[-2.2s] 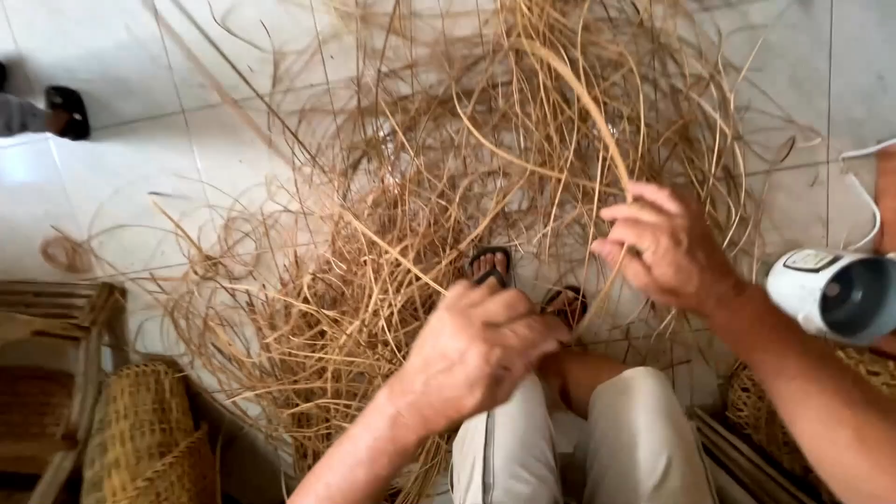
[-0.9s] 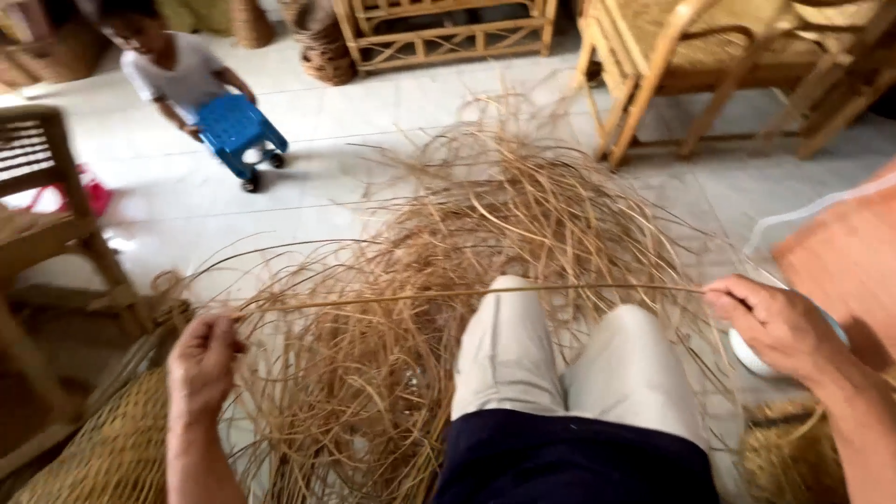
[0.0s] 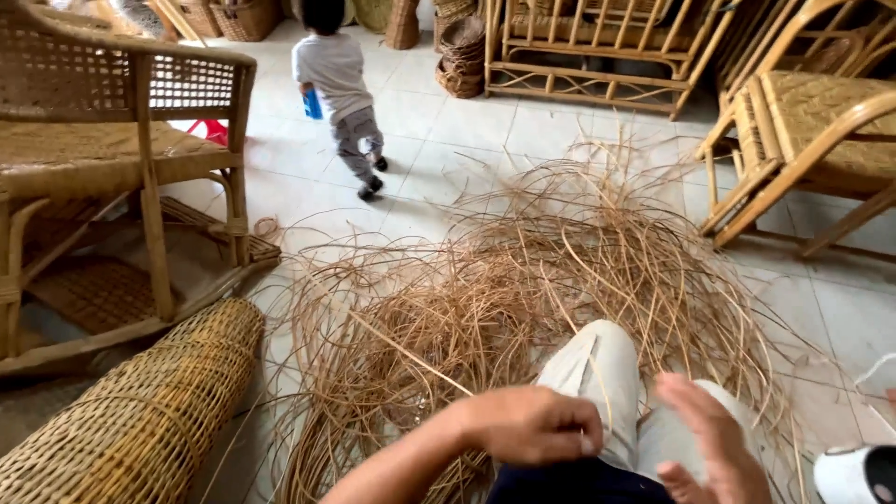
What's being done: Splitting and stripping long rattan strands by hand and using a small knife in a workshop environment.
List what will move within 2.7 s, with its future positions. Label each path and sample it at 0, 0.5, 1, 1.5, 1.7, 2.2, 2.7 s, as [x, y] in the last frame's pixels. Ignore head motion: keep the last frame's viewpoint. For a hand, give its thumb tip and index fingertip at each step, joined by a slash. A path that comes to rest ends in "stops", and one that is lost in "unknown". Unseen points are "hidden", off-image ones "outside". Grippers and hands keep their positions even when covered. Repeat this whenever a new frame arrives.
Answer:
long rattan strand: [455, 385] [555, 364] [530, 333] [612, 410] [646, 433] [536, 403] [564, 402]
left hand: [586, 448]/[590, 452] [432, 325]/[421, 339] [350, 273]/[353, 273] [549, 370]/[572, 325] [627, 440]/[635, 425] [357, 317]/[352, 335] [453, 332]/[455, 311]
right hand: [657, 467]/[666, 393] [687, 422]/[681, 425] [729, 422]/[730, 426] [671, 439]/[674, 442] [668, 449]/[677, 454] outside [696, 467]/[693, 463]

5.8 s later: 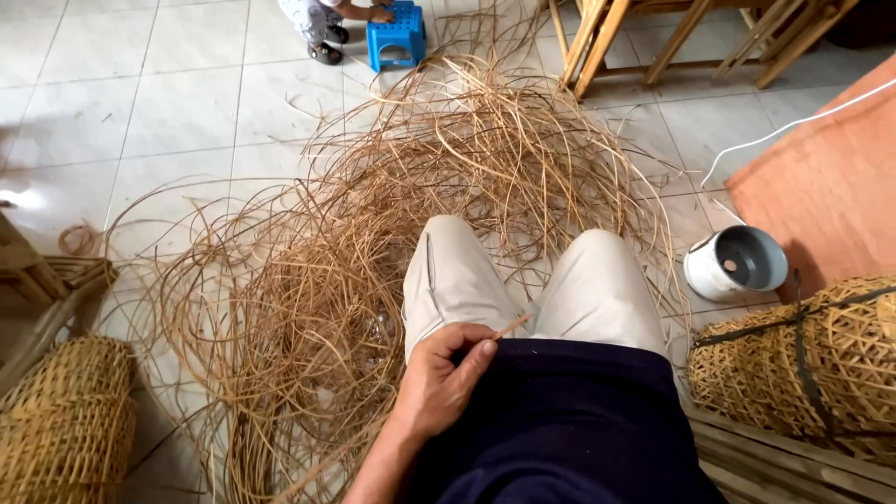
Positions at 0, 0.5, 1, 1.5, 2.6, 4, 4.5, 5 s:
long rattan strand: [357, 441] [370, 438] [439, 399] [441, 420] [433, 414] [381, 393] [467, 338] [437, 371]
small knife: hidden [700, 425] [593, 348] [583, 348] [583, 363] hidden hidden hidden
left hand: [492, 347]/[497, 345] [524, 335]/[527, 331] [583, 336]/[587, 334] [585, 363]/[583, 371] [561, 355]/[559, 359] [509, 388]/[503, 387] [612, 357]/[614, 352] [634, 397]/[630, 394]

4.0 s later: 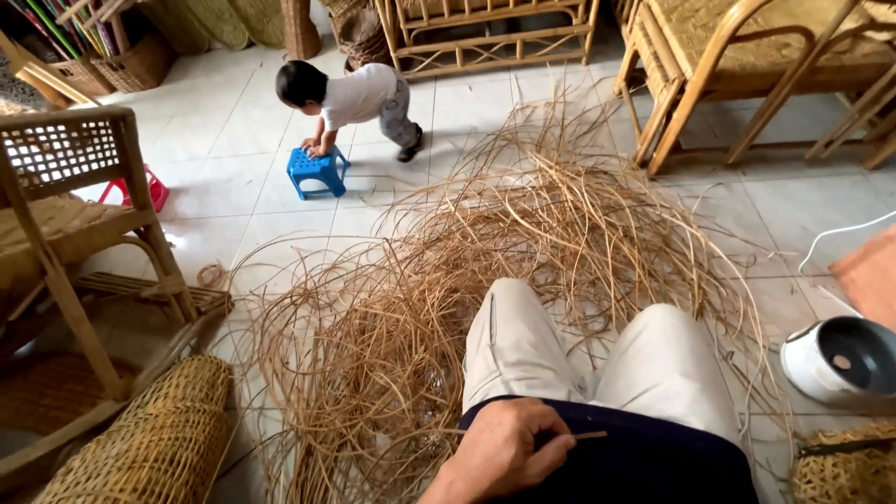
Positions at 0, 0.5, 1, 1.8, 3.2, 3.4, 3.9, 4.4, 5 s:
long rattan strand: [441, 431] [521, 387] [491, 413] [490, 432] [480, 417] [481, 407] [485, 427] [534, 382] [527, 342]
left hand: [562, 447]/[557, 446] [668, 426]/[671, 423] [691, 472]/[686, 468] [691, 470]/[697, 462] [680, 493]/[690, 481] [685, 492]/[696, 481] [663, 447]/[663, 450] [714, 452]/[734, 439] [677, 417]/[696, 404]

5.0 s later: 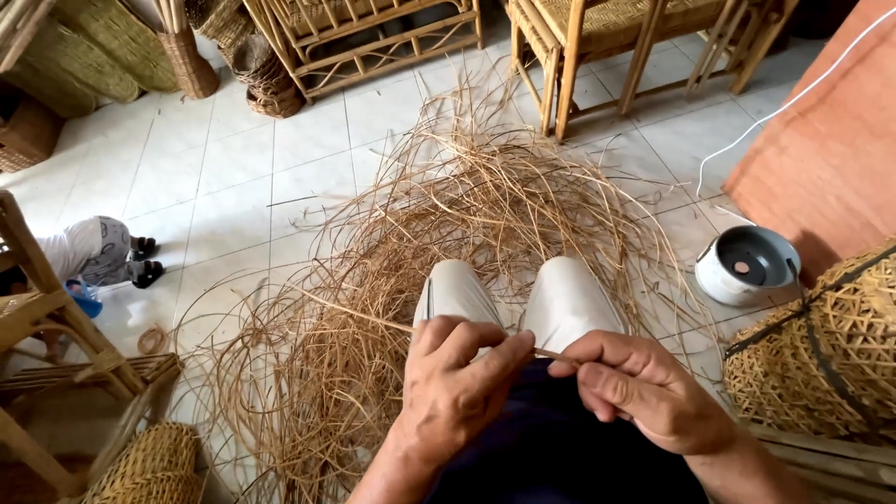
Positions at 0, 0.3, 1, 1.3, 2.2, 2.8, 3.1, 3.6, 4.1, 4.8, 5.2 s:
long rattan strand: [392, 325] [546, 376] [490, 307] [483, 324] [482, 328] [461, 334] [419, 361] [408, 371] [393, 381] [401, 370] [376, 372]
left hand: [526, 354]/[531, 338] [533, 394]/[534, 356] [535, 398]/[539, 379] [533, 413]/[540, 386] [522, 431]/[535, 401] [523, 406]/[518, 401] [546, 422]/[534, 396] [540, 406]/[538, 395] [485, 377]/[481, 370] [529, 382]/[519, 374] [455, 352]/[459, 350]
right hand: [590, 378]/[560, 376] [573, 401]/[552, 404] [551, 412]/[538, 398] [560, 422]/[544, 411] [548, 432]/[539, 419] [568, 418]/[549, 415] [571, 423]/[550, 423] [568, 409]/[558, 421] [579, 396]/[575, 410] [546, 386]/[527, 397] [554, 388]/[530, 399]

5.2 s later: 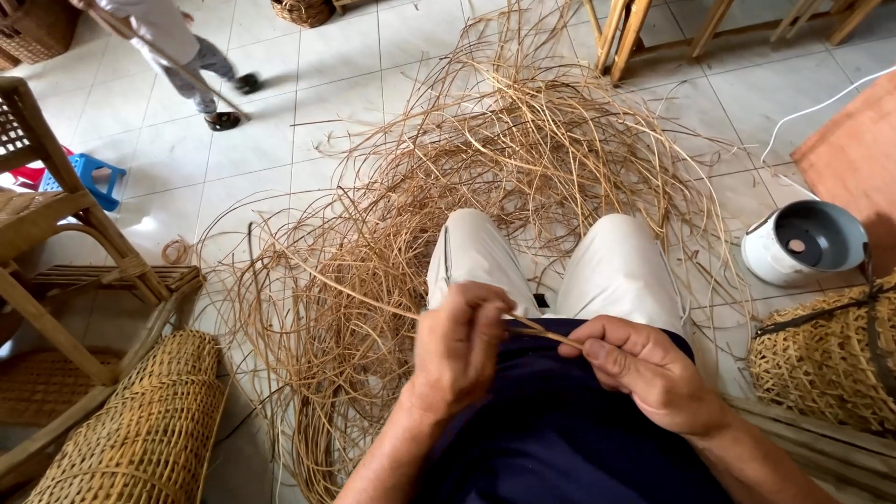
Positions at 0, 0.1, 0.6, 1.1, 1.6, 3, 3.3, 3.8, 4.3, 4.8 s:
long rattan strand: [403, 312] [395, 302] [421, 312] [394, 300] [422, 300] [444, 265] [394, 173] [401, 237] [420, 207] [434, 189]
wooden pole: [175, 66] [175, 66] [175, 66] [175, 66] [175, 66] [175, 66] [175, 66] [175, 66] [675, 36] [674, 29]
left hand: [493, 302]/[498, 300] [484, 293]/[489, 292] [578, 337]/[562, 317] [470, 283]/[477, 284] [561, 336]/[535, 322] [435, 253]/[434, 279] [467, 159]/[458, 180] [500, 245]/[490, 249] [499, 214]/[494, 219] [514, 192]/[507, 200]
right hand: [592, 349]/[563, 356] [588, 356]/[561, 361] [582, 336]/[564, 344] [569, 357]/[540, 346] [619, 354]/[589, 346] outside [732, 2]/[733, 11] outside/[733, 19] [679, 7]/outside [657, 18]/[665, 6]

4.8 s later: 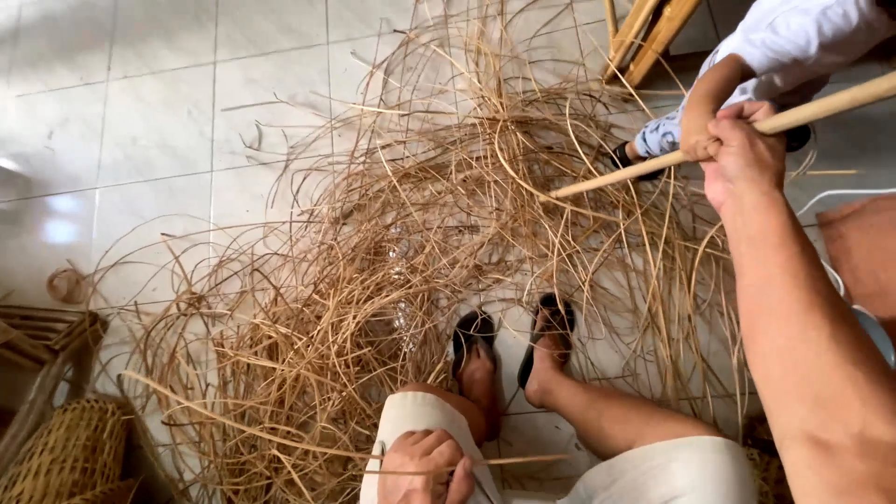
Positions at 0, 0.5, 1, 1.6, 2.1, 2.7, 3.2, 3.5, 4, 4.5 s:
long rattan strand: [343, 452] [346, 458] [337, 476] outside outside outside outside outside outside outside
wooden pole: [735, 136] [742, 154] [788, 156] stops
left hand: [471, 459]/[459, 469] [471, 464]/[460, 470] [464, 474]/[458, 485] outside outside outside outside outside outside outside
right hand: [715, 124]/[733, 113] [740, 131]/[758, 119] [763, 158]/[786, 123] outside outside outside outside outside outside outside

